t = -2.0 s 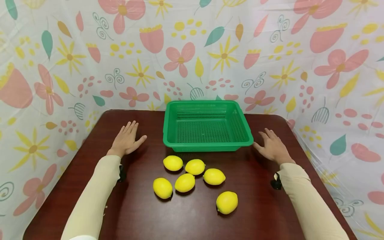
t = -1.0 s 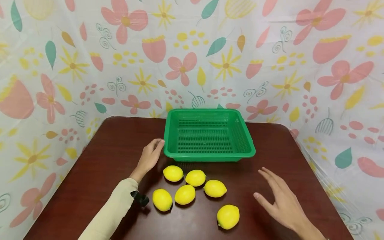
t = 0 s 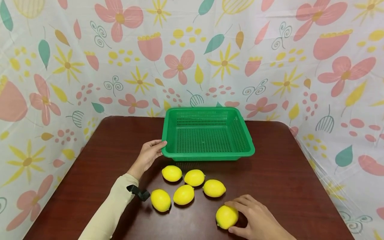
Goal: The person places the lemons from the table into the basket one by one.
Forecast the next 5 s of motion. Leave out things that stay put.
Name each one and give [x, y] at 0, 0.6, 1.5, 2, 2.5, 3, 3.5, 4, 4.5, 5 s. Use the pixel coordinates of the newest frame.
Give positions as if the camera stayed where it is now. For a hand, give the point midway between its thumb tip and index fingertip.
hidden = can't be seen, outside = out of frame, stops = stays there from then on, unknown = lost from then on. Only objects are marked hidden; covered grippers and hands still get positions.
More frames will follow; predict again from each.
yellow lemon: [227, 217] [228, 215] [240, 165] [233, 134] [225, 125] [220, 125] [219, 128] stops
right hand: [231, 217] [231, 216] [246, 165] [239, 134] [230, 125] [225, 125] [224, 128] [222, 120] [227, 136] [224, 177]

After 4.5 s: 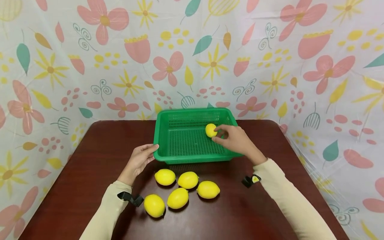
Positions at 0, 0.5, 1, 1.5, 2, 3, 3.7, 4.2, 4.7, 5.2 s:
yellow lemon: [208, 190] [208, 190] [208, 190] [208, 188] [210, 188] [216, 161] [205, 127] [199, 123] [195, 126] [196, 130]
right hand: [219, 136] [217, 177] [211, 189] [211, 189] [212, 189] [219, 161] [208, 127] [203, 124] [199, 125] [199, 125]

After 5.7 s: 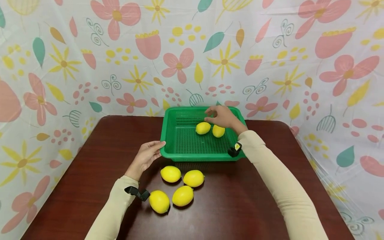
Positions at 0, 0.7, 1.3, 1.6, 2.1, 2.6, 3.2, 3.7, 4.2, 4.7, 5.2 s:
yellow lemon: [193, 179] [193, 179] [193, 179] [194, 178] [194, 178] [194, 178] [199, 178] [202, 178] [206, 161] [202, 140] [194, 125]
right hand: [211, 117] [212, 152] [205, 178] [201, 177] [199, 177] [200, 177] [204, 177] [208, 176] [211, 161] [208, 137] [199, 123]

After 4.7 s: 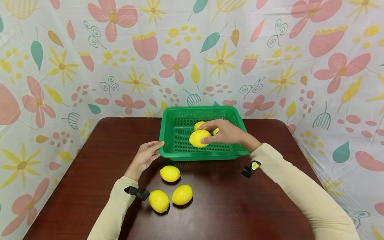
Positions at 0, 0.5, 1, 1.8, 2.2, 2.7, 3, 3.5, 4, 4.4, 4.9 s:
yellow lemon: [200, 139] [192, 125] [185, 122] [184, 126] [184, 128] stops
right hand: [205, 136] [197, 122] [191, 120] [189, 124] [188, 125] [190, 116] [193, 123] [193, 165] [189, 188] [186, 195] [186, 196]

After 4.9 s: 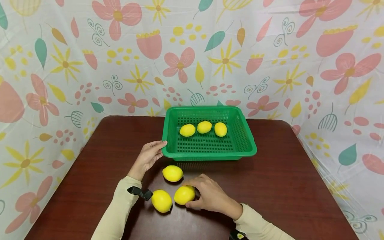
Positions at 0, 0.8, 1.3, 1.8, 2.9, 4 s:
yellow lemon: [185, 195] [188, 190] [194, 168] [196, 151] [193, 133] [194, 139]
right hand: [189, 197] [193, 192] [199, 170] [202, 152] [199, 132] [199, 135]

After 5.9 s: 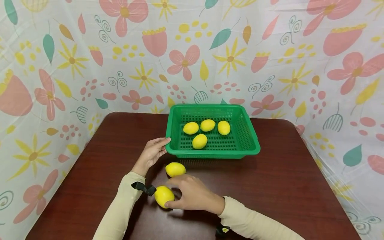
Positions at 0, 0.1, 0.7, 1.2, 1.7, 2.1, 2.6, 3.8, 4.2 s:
yellow lemon: [164, 197] [164, 196] [165, 196] [172, 197] [185, 185] [199, 164] [212, 142] [214, 131] [213, 136]
right hand: [171, 196] [168, 198] [168, 199] [173, 199] [188, 186] [202, 164] [217, 142] [218, 131] [218, 133]

